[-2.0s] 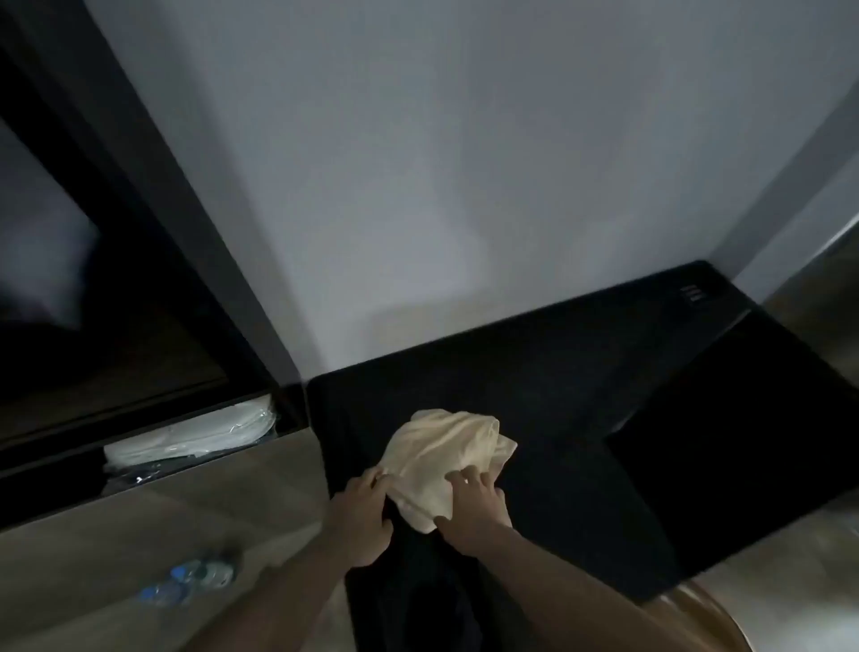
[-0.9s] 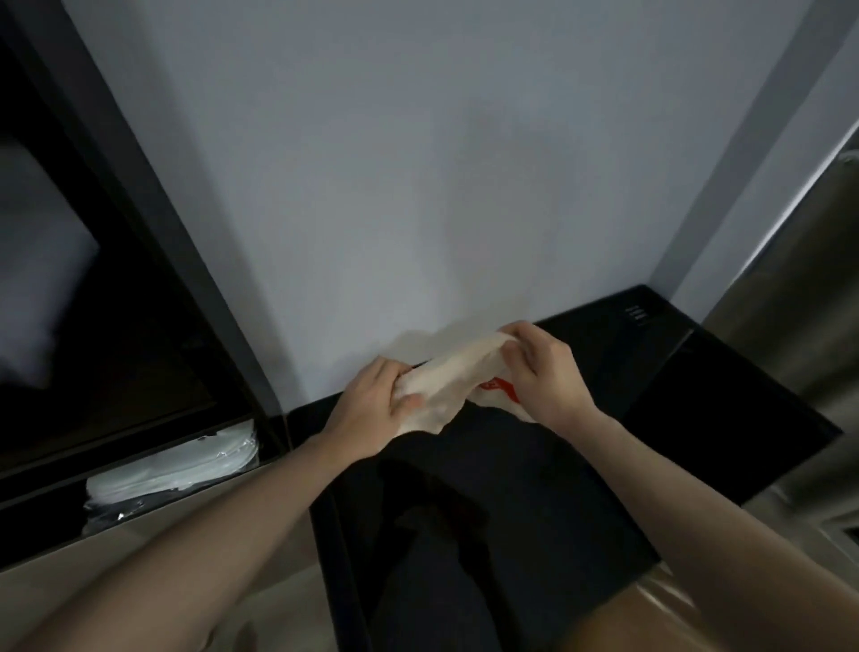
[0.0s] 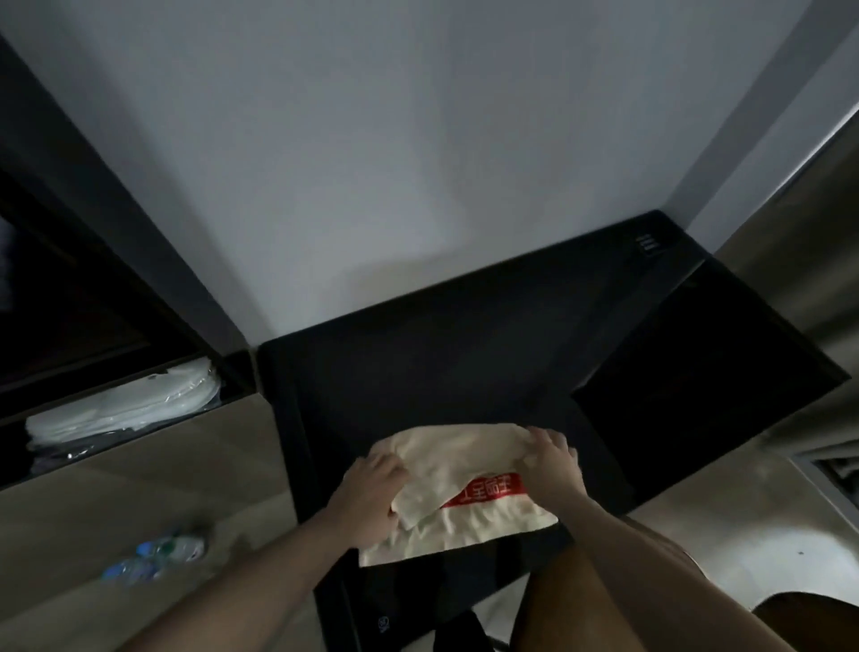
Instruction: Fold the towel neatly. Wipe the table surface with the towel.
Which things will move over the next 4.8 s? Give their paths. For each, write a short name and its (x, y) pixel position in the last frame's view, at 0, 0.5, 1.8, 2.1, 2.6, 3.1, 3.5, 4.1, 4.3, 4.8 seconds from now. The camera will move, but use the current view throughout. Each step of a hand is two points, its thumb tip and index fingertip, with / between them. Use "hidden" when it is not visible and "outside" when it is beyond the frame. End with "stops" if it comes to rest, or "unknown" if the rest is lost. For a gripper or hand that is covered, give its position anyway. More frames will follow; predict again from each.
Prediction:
cream towel with red stripe: (456, 491) (459, 466) (455, 499) (459, 492) (406, 508) (399, 508) (400, 573) (420, 573) (448, 564) (524, 524)
left hand: (397, 511)/(409, 481) (405, 455)/(415, 452) (377, 472)/(377, 432) (387, 475)/(386, 465) (308, 505)/(324, 483) (295, 529)/(310, 502) (295, 534)/(311, 512) (349, 514)/(363, 488) (372, 512)/(387, 480) (435, 497)/(453, 449)
right hand: (522, 459)/(526, 430) (487, 460)/(499, 432) (530, 479)/(561, 454) (531, 462)/(538, 466) (372, 475)/(387, 471) (360, 480)/(404, 458) (381, 594)/(381, 534) (376, 568)/(437, 520) (409, 556)/(467, 512) (488, 509)/(548, 485)

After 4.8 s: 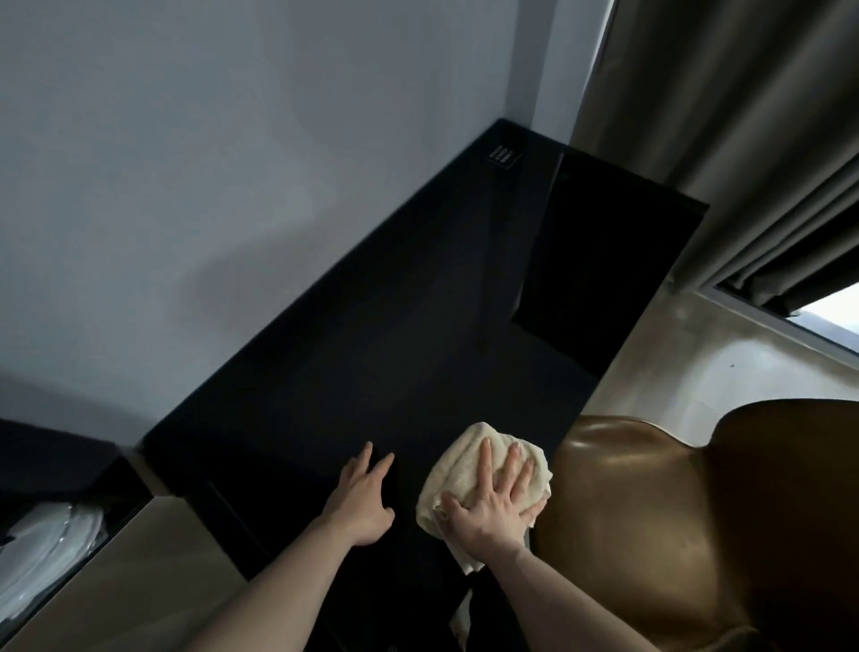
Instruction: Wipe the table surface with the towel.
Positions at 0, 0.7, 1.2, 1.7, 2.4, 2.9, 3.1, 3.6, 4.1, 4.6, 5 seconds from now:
cream towel with red stripe: (482, 488) (507, 443) (547, 396) (604, 312) (662, 226) (666, 213) (655, 226) (610, 286) (548, 349) (547, 344) (482, 431)
left hand: (387, 507)/(389, 449) (400, 500)/(401, 424) (452, 424)/(456, 366) (515, 345)/(521, 293) (540, 303)/(554, 248) (538, 303)/(554, 246) (539, 302)/(548, 245) (486, 336)/(479, 294) (405, 415)/(409, 350) (402, 417)/(409, 352) (375, 447)/(382, 393)
right hand: (443, 492)/(490, 438) (468, 442)/(519, 401) (510, 393)/(564, 359) (572, 309)/(623, 280) (633, 221)/(679, 199) (641, 204)/(681, 190) (629, 217)/(667, 202) (577, 276)/(616, 257) (510, 342)/(554, 317) (508, 337)/(550, 312) (437, 424)/(488, 393)

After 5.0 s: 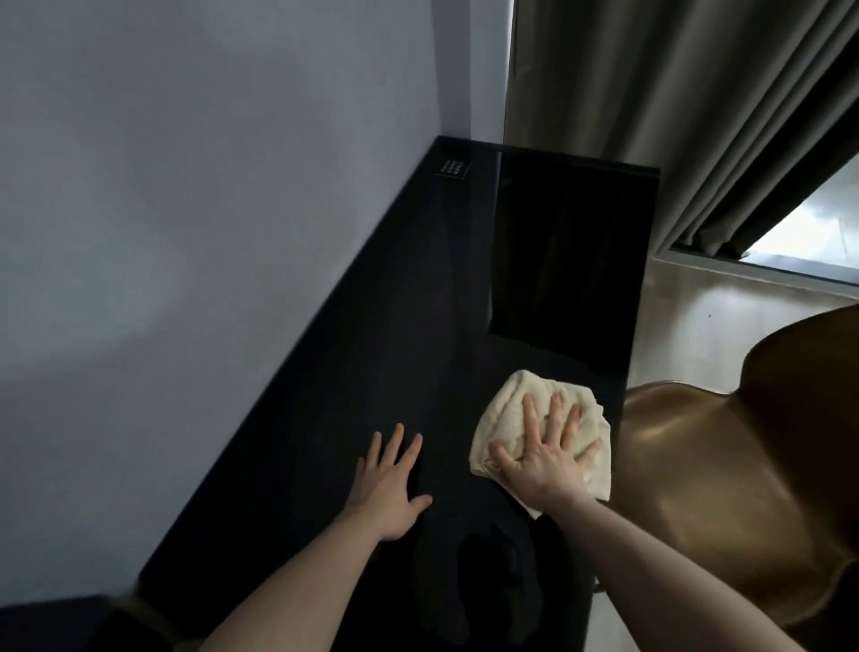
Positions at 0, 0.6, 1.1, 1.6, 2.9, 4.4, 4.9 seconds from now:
cream towel with red stripe: (541, 441) (492, 629) outside (475, 637) (558, 414) (582, 255) (574, 187)
left hand: (428, 496)/(416, 432) outside/(370, 571) outside/(353, 608) (364, 626)/(374, 527) (453, 539)/(430, 463) (508, 357)/(480, 318) (509, 264)/(482, 240)
right hand: (491, 448)/(531, 398) (429, 647)/(479, 560) outside/(462, 646) (406, 631)/(486, 574) (501, 416)/(553, 377) (543, 264)/(577, 230) (544, 191)/(571, 168)

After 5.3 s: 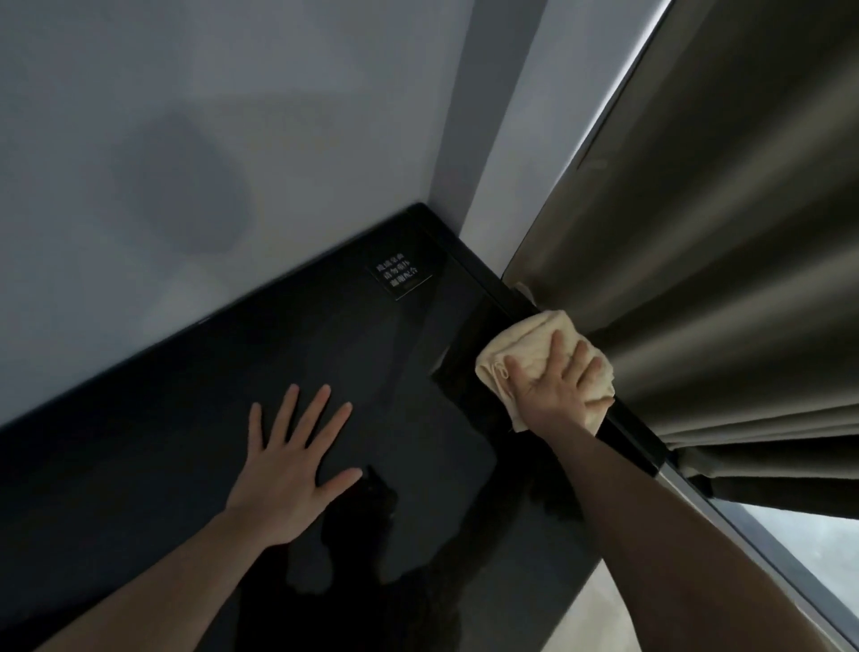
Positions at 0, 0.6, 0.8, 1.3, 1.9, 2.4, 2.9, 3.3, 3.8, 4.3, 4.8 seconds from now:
cream towel with red stripe: (545, 374) (471, 450) (390, 551) outside outside outside outside outside outside outside outside
left hand: (356, 468)/(343, 405) (180, 614)/(177, 526) outside outside outside outside outside outside unknown
right hand: (505, 357)/(561, 334) (421, 440)/(487, 404) (325, 548)/(411, 490) outside/(310, 635) outside outside outside outside outside outside outside

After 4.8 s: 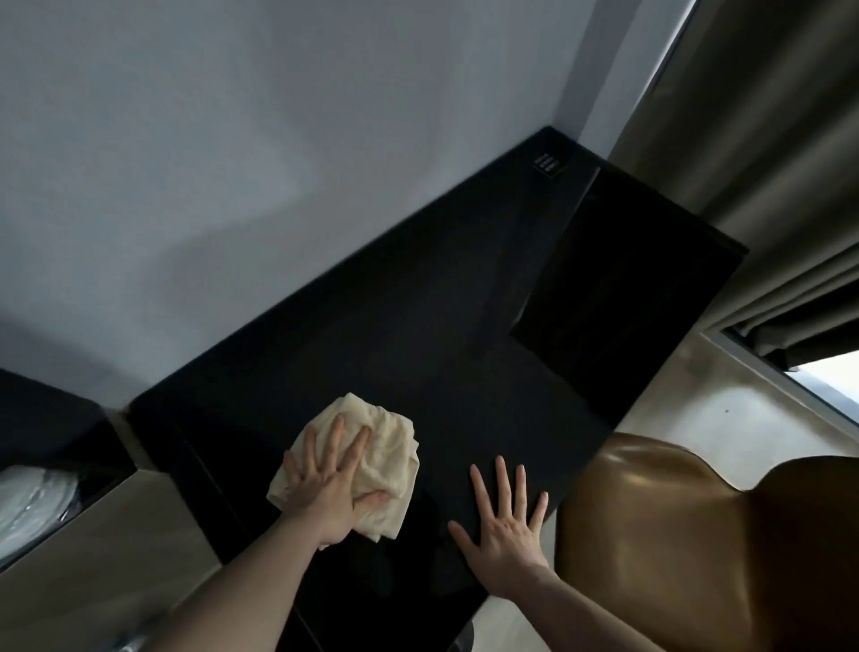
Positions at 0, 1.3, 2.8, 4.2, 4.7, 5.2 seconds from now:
cream towel with red stripe: (348, 465) (432, 362) (587, 215) (549, 258) (527, 273) (501, 294)
left hand: (393, 493)/(361, 427) (465, 376)/(429, 326) (547, 294)/(526, 247) (446, 409)/(415, 342) (430, 442)/(394, 373) (406, 447)/(382, 382)
right hand: (452, 519)/(478, 464) (516, 378)/(523, 337) (564, 216)/(581, 196) (515, 263)/(539, 248) (489, 281)/(520, 260) (459, 305)/(491, 283)

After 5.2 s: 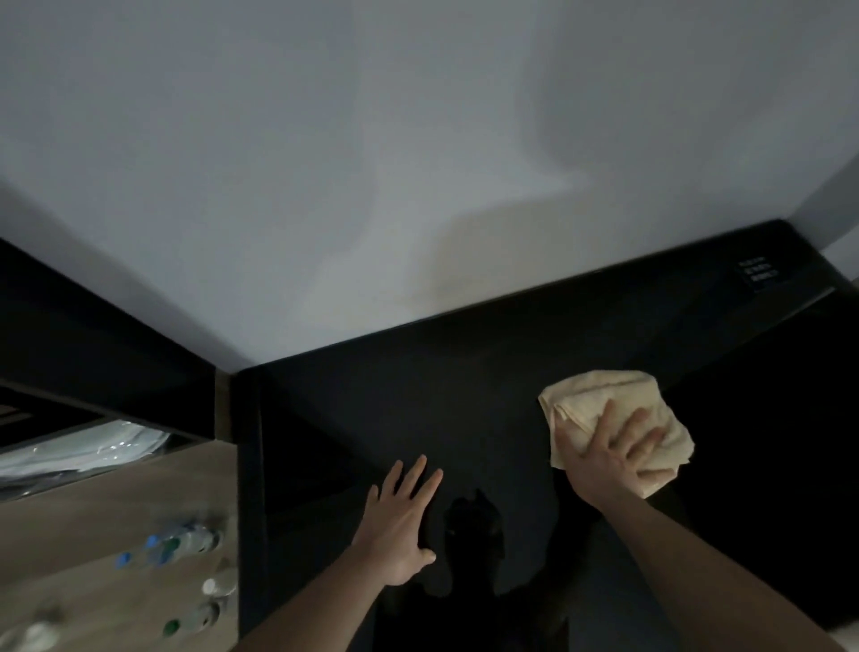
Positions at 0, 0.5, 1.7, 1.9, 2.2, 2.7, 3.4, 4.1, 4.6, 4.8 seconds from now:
cream towel with red stripe: (615, 430) (420, 487) (258, 511) (261, 514) (276, 507) (326, 472) (320, 485) (460, 414) (469, 416) (470, 415)
left hand: (430, 550)/(435, 466) (243, 576)/(231, 495) (167, 537)/(215, 487) (226, 553)/(266, 500) (284, 548)/(297, 476) (353, 497)/(337, 441) (354, 520)/(347, 459) (491, 434)/(479, 385) (483, 442)/(468, 387) (497, 439)/(494, 383)
right hand: (555, 421)/(608, 407) (358, 481)/(422, 457) (211, 529)/(266, 480) (274, 563)/(320, 512) (376, 607)/(434, 561) (455, 606)/(503, 541) (483, 597)/(527, 528) (609, 520)/(626, 451) (653, 519)/(670, 449) (667, 519)/(691, 449)

